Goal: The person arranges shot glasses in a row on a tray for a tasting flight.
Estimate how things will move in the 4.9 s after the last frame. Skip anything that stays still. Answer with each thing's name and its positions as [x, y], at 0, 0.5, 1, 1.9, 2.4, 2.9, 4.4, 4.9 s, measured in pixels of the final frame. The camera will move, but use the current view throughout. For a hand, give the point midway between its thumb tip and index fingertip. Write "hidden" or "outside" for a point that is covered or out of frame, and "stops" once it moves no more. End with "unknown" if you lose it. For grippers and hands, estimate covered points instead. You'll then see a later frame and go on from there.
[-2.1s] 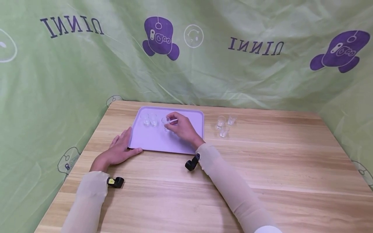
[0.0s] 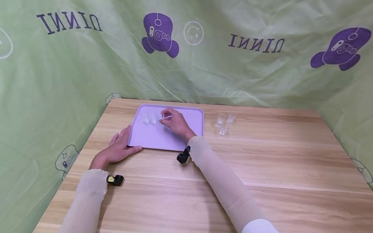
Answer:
right hand: [160, 118] [160, 117] [162, 118] [174, 112] [202, 106] [233, 104] [234, 114] [234, 114]

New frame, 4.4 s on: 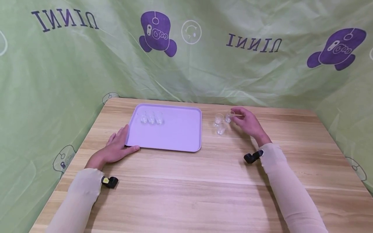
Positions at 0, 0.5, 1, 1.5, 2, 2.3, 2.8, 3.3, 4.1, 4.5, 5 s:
clear shot glass: [228, 118] [229, 117] [230, 117] [230, 118] [230, 118] [232, 117] [230, 110] [218, 108] [189, 117] [179, 120] [173, 120]
right hand: [232, 114] [232, 113] [232, 114] [232, 114] [233, 114] [234, 112] [231, 106] [218, 104] [188, 114] [177, 118] [172, 118]

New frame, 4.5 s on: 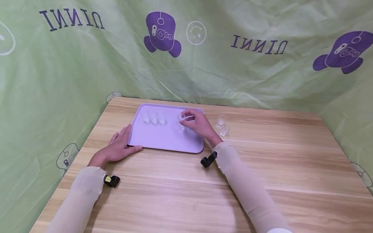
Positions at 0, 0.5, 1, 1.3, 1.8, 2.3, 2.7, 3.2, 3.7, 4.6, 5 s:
clear shot glass: [182, 121] [176, 121] [172, 120] stops
right hand: [180, 119] [175, 119] [171, 118] [170, 117] [170, 116] [169, 117] [170, 116] [175, 110] [190, 107] [223, 113] [228, 118]

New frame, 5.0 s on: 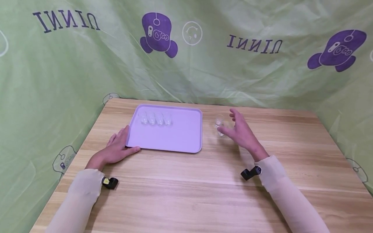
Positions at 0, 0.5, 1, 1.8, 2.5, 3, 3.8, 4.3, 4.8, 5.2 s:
clear shot glass: [221, 131] [221, 131] [222, 131] [220, 131] [210, 130] [199, 127] [187, 124] [182, 123] [179, 122] [177, 121]
right hand: [225, 118] [224, 123] [223, 131] [221, 132] [209, 131] [198, 128] [186, 125] [181, 123] [179, 122] [177, 121]

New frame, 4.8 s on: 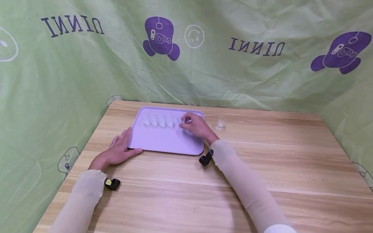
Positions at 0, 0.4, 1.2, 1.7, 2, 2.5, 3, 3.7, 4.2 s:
right hand: [181, 124] [179, 123] [178, 123] [179, 121] [180, 120] [191, 115] [214, 110] [223, 114] [220, 121]

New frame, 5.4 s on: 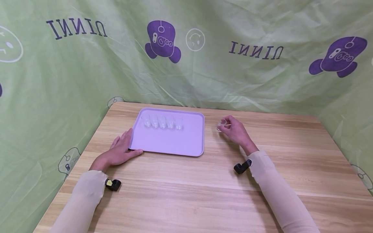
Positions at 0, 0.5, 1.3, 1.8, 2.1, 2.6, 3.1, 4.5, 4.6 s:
clear shot glass: [221, 126] [219, 126] [213, 123] [206, 122] [200, 122] [193, 124] [189, 125] stops
right hand: [221, 124] [219, 122] [212, 120] [204, 121] [198, 121] [191, 124] [188, 124] stops

